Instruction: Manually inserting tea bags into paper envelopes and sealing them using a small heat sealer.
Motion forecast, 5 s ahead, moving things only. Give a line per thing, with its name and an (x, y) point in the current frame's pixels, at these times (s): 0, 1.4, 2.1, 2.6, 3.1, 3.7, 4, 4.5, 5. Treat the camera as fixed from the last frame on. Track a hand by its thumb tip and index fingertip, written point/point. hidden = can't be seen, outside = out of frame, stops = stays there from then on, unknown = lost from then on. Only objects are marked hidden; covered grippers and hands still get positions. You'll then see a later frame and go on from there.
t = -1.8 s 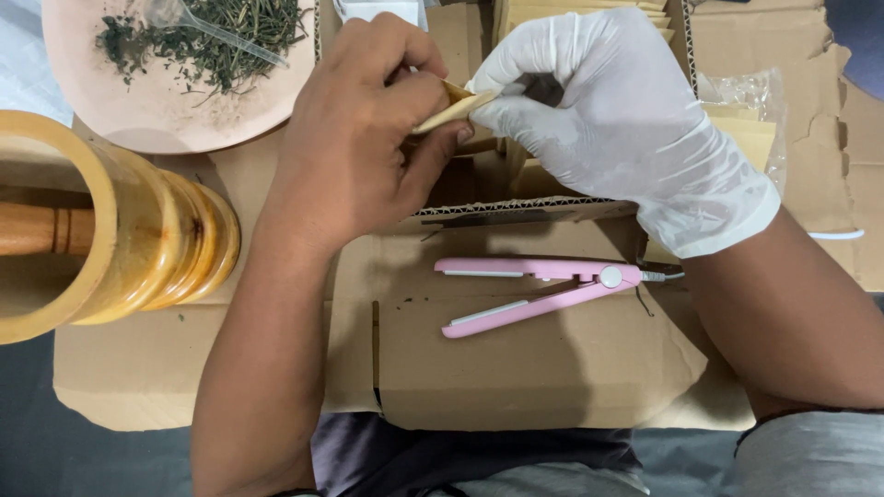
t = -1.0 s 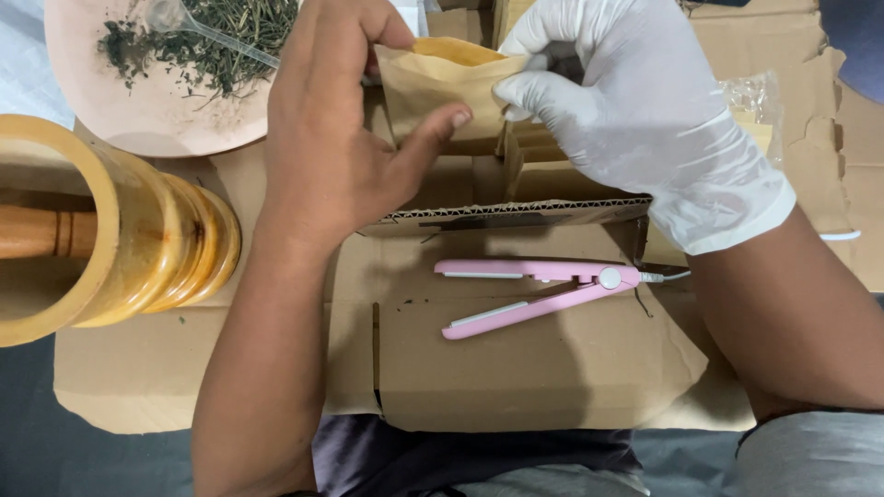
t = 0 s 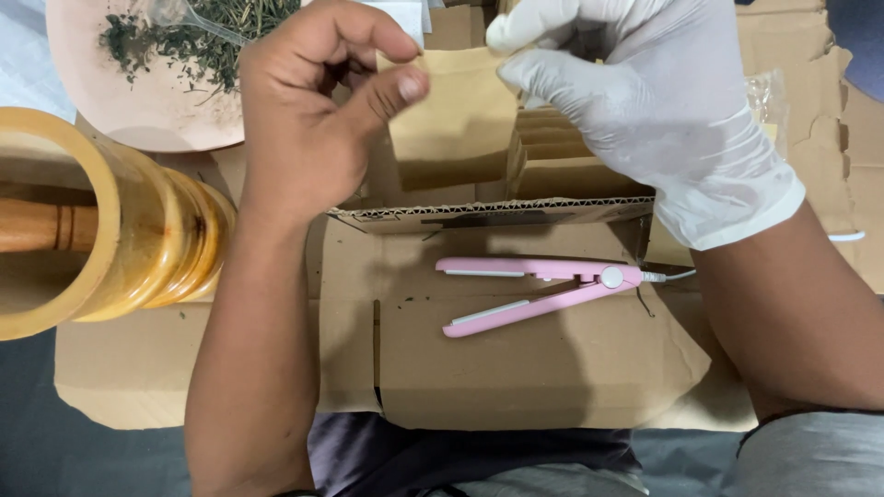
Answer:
brown paper envelope: (449, 110) (451, 138) (447, 117) (449, 127) (446, 132) (436, 143) (429, 141) stops
pink heat sealer: (540, 287) (540, 287) (540, 287) (540, 287) (549, 326) (539, 70) (534, 84) (529, 88) (526, 94)
left hand: (433, 72)/(407, 53) (433, 113)/(414, 100) (422, 124)/(405, 88) (421, 125)/(409, 96) (416, 94)/(409, 115) (405, 97)/(390, 124) (405, 95)/(405, 115) (402, 109)/(414, 115) (407, 115)/(406, 111)
right hand: (499, 60)/(507, 39) (483, 92)/(485, 90) (494, 85)/(498, 51) (506, 345)/(508, 265) (552, 354)/(529, 315) (458, 119)/outside (474, 123)/(484, 45) (446, 128)/(480, 50) (445, 131)/(476, 48)

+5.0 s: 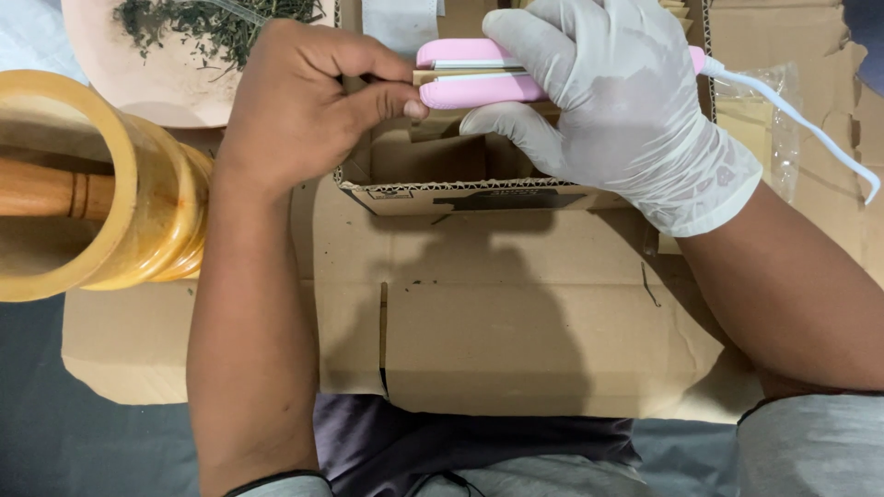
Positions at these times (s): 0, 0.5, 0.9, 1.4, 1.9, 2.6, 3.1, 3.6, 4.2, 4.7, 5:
brown paper envelope: (445, 120) (444, 125) (445, 124) (464, 106) (462, 105) (464, 107) stops
pink heat sealer: (546, 73) (540, 74) (540, 77) (532, 59) (521, 50) (512, 60) (514, 58) (513, 64) stops
left hand: (426, 91)/(426, 86) (427, 106)/(425, 54) (442, 126)/(433, 56) (464, 85)/(442, 56) (443, 69)/(430, 56) (476, 115)/(458, 118) (476, 129)/(470, 124) stops

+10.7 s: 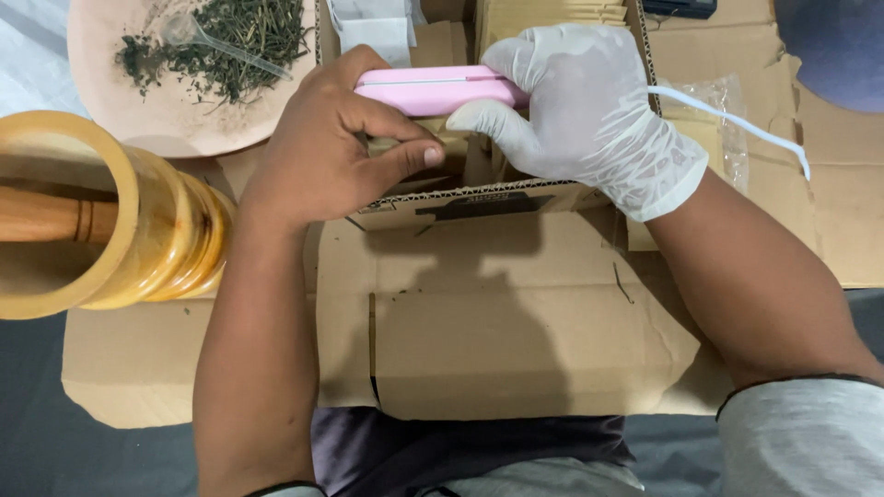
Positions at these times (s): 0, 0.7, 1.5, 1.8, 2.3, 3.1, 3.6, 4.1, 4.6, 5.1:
pink heat sealer: (478, 90) (482, 88) (482, 88) (483, 89) (483, 87) (483, 78) (486, 76) (489, 81) (500, 73) (488, 90)
left hand: (445, 151)/(440, 138) (442, 150)/(444, 139) (443, 151)/(444, 139) (443, 151)/(444, 139) (442, 149)/(445, 140) (453, 139)/(438, 138) (425, 100)/(385, 56) (424, 110)/(412, 65) (431, 125)/(424, 64) (425, 118)/(419, 79)
right hand: (448, 110)/(512, 93) (451, 109)/(517, 99) (450, 106)/(522, 100) (450, 108)/(522, 99) (452, 108)/(519, 96) (451, 103)/(518, 81) (453, 105)/(519, 85) (453, 109)/(515, 83) (469, 102)/(533, 79) (462, 115)/(508, 88)

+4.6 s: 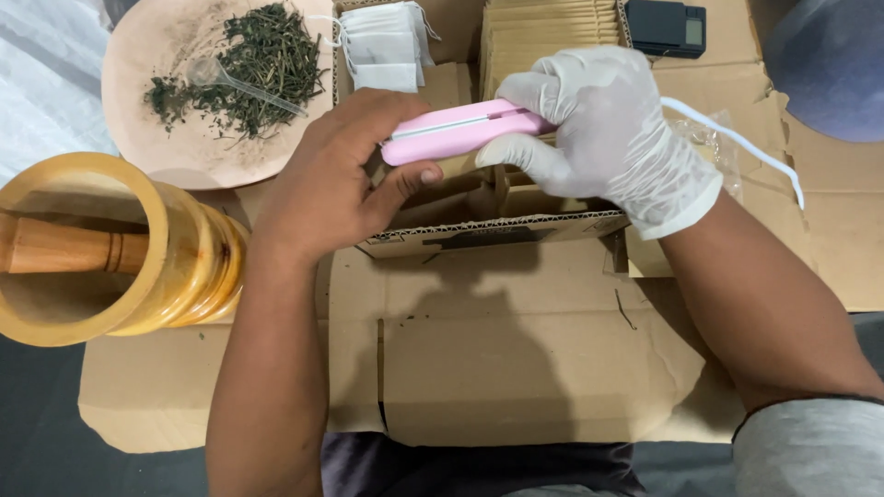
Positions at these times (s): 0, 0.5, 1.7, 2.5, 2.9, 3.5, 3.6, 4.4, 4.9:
pink heat sealer: (501, 123) (490, 138) (510, 130) (502, 126) (498, 120) stops
left hand: (438, 170)/(432, 116) (432, 165)/(427, 129) (442, 186)/(439, 129) (439, 171)/(436, 123) (433, 150)/(431, 110) (428, 145)/(416, 115) (428, 145)/(416, 115) (426, 145)/(415, 120) (429, 150)/(415, 124)
right hand: (473, 149)/(532, 127) (467, 160)/(509, 134) (477, 157)/(546, 134) (473, 151)/(533, 124) (475, 144)/(530, 116) (476, 144)/(526, 113) (475, 143)/(526, 113) (478, 138)/(537, 119) (476, 140)/(537, 120)

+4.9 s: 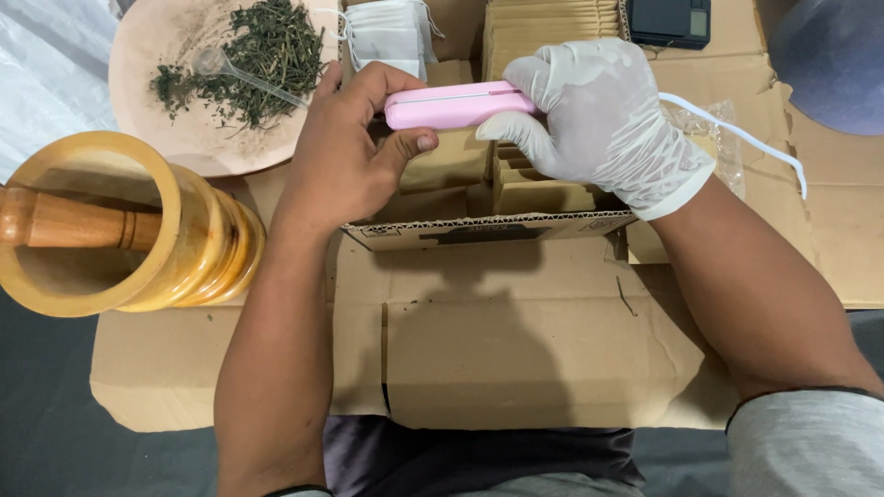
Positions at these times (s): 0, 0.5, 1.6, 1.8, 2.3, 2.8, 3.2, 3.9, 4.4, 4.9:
brown paper envelope: (447, 156) (448, 157) (449, 158) (450, 158) (448, 161) (448, 158) (443, 153) (444, 146) (447, 144) (439, 123)
pink heat sealer: (500, 104) (502, 104) (504, 104) (504, 105) (504, 104) (506, 105) (530, 72) (529, 280) (528, 290) (530, 291)
left hand: (432, 132)/(419, 106) (437, 135)/(423, 106) (436, 134)/(423, 108) (435, 135)/(424, 108) (435, 134)/(421, 108) (434, 156)/(414, 80) (426, 156)/(411, 76) (431, 153)/(414, 99) (433, 153)/(414, 102) (425, 128)/(402, 81)
right hand: (479, 123)/(541, 103) (478, 125)/(541, 106) (476, 129)/(544, 107) (476, 129)/(539, 104) (467, 139)/(530, 104) (471, 137)/(536, 99) (504, 122)/(530, 59) (516, 305)/(548, 260) (513, 328)/(544, 280) (530, 187)/(544, 142)

